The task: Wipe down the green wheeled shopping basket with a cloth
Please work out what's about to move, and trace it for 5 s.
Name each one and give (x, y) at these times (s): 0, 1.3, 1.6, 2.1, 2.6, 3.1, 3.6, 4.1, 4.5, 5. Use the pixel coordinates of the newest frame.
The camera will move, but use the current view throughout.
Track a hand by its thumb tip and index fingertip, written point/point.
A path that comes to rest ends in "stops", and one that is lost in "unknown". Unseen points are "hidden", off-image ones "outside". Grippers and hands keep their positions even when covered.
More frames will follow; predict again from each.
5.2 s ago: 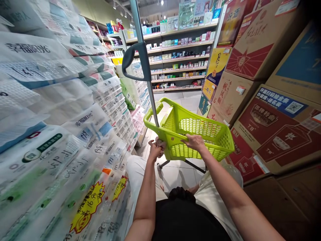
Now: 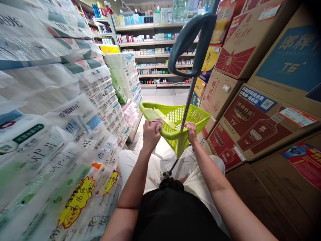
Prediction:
green wheeled shopping basket: (177, 125) (177, 119) (177, 118) (172, 118) (173, 118) (172, 118) (172, 118) (171, 118) (173, 117) (175, 119)
pinkish-grey cloth: (156, 124) (171, 110) (169, 112) (158, 107) (159, 107) (162, 106) (162, 106) (148, 109) (149, 113) (157, 114)
left hand: (160, 131)/(164, 128) (172, 114)/(174, 111) (168, 115)/(172, 112) (158, 109)/(160, 106) (160, 110)/(162, 109) (164, 108)/(167, 106) (161, 108)/(163, 105) (151, 114)/(150, 109) (154, 117)/(152, 111) (159, 115)/(159, 112)
right hand: (189, 125)/(185, 130) (192, 113)/(194, 112) (183, 114)/(185, 114) (181, 114)/(179, 116) (190, 114)/(184, 114) (192, 112)/(187, 113) (186, 114)/(184, 115) (185, 113)/(185, 116) (188, 113)/(188, 117) (192, 112)/(193, 115)

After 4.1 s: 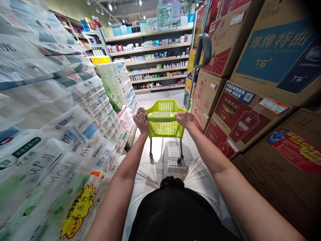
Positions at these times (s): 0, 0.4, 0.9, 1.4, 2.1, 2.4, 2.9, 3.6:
pinkish-grey cloth: (142, 114) (143, 118) (151, 117) (156, 115) (154, 117) (159, 117) (158, 122) (157, 124)
left hand: (145, 118)/(144, 114) (148, 120)/(146, 115) (153, 118)/(152, 115) (159, 115)/(157, 118) (160, 117)/(158, 120) (163, 118)/(162, 120) (162, 124)/(162, 121) (159, 126)/(157, 121)
right hand: (178, 114)/(178, 117) (180, 113)/(181, 117) (184, 112)/(185, 115) (180, 111)/(182, 113) (184, 111)/(184, 113) (187, 111)/(186, 113) (186, 112)/(187, 113) (188, 112)/(185, 109)

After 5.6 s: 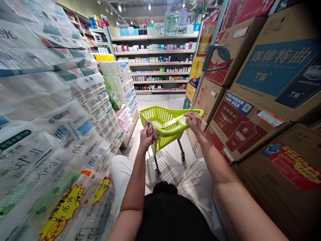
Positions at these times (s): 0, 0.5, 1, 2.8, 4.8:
pinkish-grey cloth: hidden (153, 136) (150, 136) (154, 129) hidden

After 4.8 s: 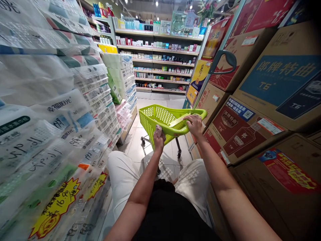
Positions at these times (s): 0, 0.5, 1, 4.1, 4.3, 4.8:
pinkish-grey cloth: hidden (164, 133) (168, 138) (169, 137) (171, 135) (152, 130)
right hand: (188, 121)/(183, 120) (188, 121)/(183, 119) (187, 121)/(182, 118) (188, 128)/(187, 131) (188, 128)/(187, 132) (191, 128)/(192, 132)

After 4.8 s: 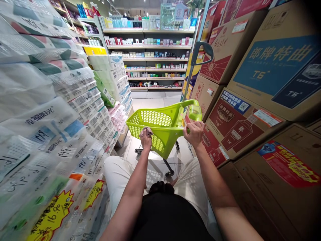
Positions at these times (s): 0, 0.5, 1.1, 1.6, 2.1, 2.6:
pinkish-grey cloth: (147, 132) (153, 134) (160, 136) (170, 133) (169, 131) (163, 132)

